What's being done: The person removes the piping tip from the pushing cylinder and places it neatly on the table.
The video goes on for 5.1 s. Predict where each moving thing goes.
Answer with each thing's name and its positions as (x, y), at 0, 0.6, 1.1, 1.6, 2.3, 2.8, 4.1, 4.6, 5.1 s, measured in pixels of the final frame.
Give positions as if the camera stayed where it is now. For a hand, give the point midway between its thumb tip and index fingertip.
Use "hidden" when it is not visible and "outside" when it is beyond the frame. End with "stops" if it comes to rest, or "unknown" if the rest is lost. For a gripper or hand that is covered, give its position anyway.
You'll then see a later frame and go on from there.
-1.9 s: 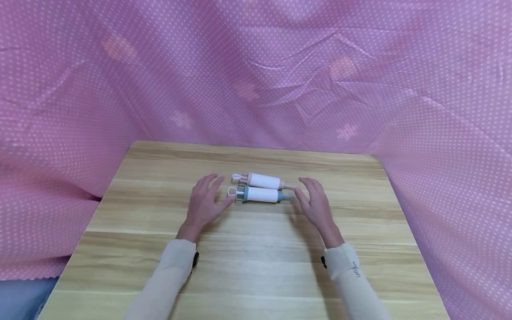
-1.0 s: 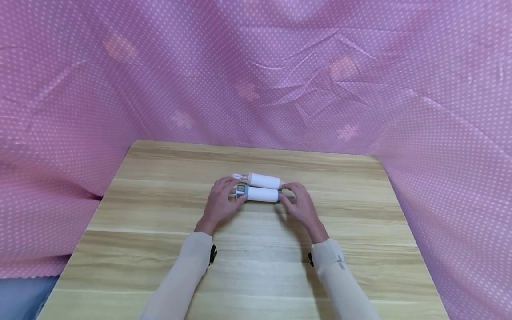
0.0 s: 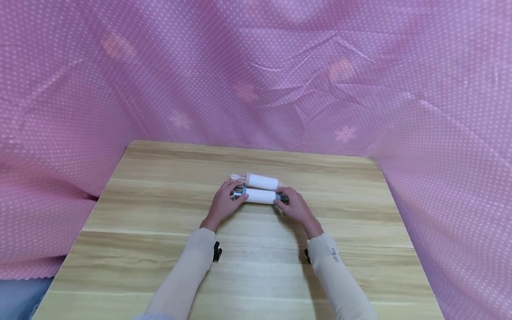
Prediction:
white and blue piping syringe body: (255, 196) (254, 195) (254, 196) (254, 192) (254, 189) (256, 190) (255, 182) stops
blue screw-on collar ring: (278, 196) (277, 196) (277, 196) (279, 192) (280, 190) (284, 192) (285, 182) stops
blue piping tip: (285, 198) (283, 197) (285, 198) (289, 195) (292, 191) (294, 191) (295, 183) stops
left hand: (242, 189) (243, 189) (243, 190) (241, 186) (240, 185) (239, 185) (240, 177) stops
right hand: (272, 196) (270, 195) (270, 196) (273, 190) (276, 188) (278, 188) (279, 178) stops

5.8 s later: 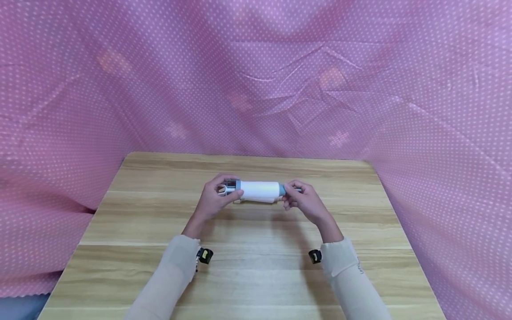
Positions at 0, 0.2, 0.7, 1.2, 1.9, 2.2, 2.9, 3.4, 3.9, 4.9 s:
white and blue piping syringe body: (253, 189) (253, 188) (252, 189) (254, 191) (254, 189) (254, 188) (252, 191) (252, 191) (249, 192) (234, 197)
left hand: (236, 185) (236, 184) (236, 186) (238, 188) (238, 186) (239, 186) (238, 188) (236, 188) (233, 186) (219, 193)

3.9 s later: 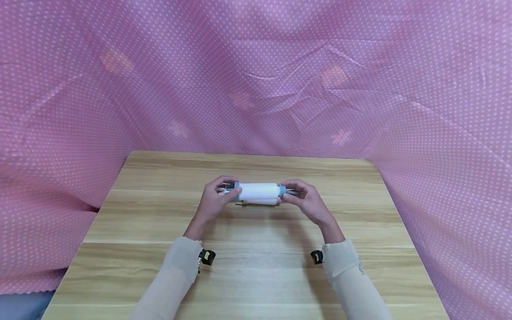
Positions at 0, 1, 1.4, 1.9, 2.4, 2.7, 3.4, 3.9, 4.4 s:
white and blue piping syringe body: (251, 191) (236, 197) (227, 201) (225, 203) (224, 209) (224, 212) (220, 221) stops
blue screw-on collar ring: (282, 190) (288, 188) (289, 188) (290, 188) (292, 189) (292, 190) (289, 189) (280, 188) (268, 189)
left hand: (235, 185) (221, 193) (213, 197) (209, 199) (208, 203) (208, 206) (208, 198) (231, 192) (249, 191)
right hand: (279, 191) (285, 187) (285, 187) (288, 187) (288, 189) (289, 189) (286, 187) (278, 187) (265, 189)

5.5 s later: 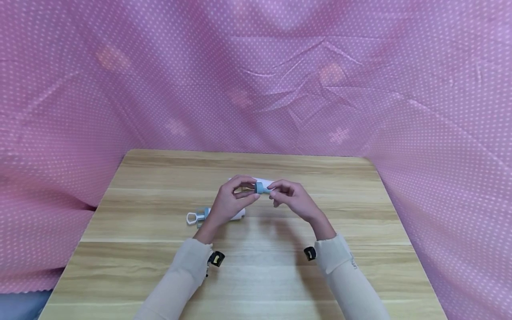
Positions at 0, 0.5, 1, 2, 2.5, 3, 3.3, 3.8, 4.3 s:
blue piping tip: (267, 190) (268, 188) (269, 187) (255, 190) stops

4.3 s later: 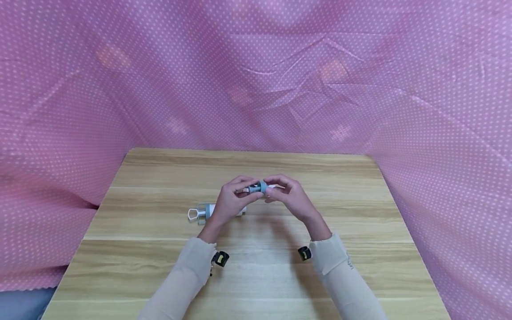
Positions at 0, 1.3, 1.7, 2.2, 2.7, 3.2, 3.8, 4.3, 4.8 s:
blue screw-on collar ring: (263, 187) (266, 184) (273, 188) (278, 189) (284, 190) (290, 194) (296, 198) (299, 202) (297, 205)
blue piping tip: (255, 188) (256, 185) (261, 188) (262, 188) (266, 192) (271, 197) (279, 203) (282, 207) (280, 208)
left hand: (255, 188) (254, 184) (255, 184) (254, 185) (259, 190) (263, 196) (271, 203) stops
right hand: (261, 186) (264, 184) (271, 187) (275, 188) (281, 190) (287, 194) (292, 197) (294, 200) (293, 203)

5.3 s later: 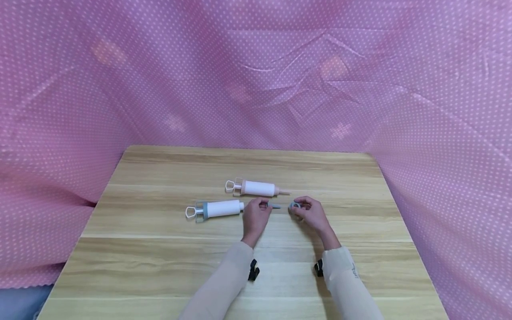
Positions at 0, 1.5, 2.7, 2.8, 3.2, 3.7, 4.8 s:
left hand: (267, 203) (265, 203) (243, 181) (244, 181) (246, 184) (247, 181) (244, 186)
right hand: (290, 205) (289, 205) (279, 188) (278, 188) (273, 188) (273, 184) (278, 188)

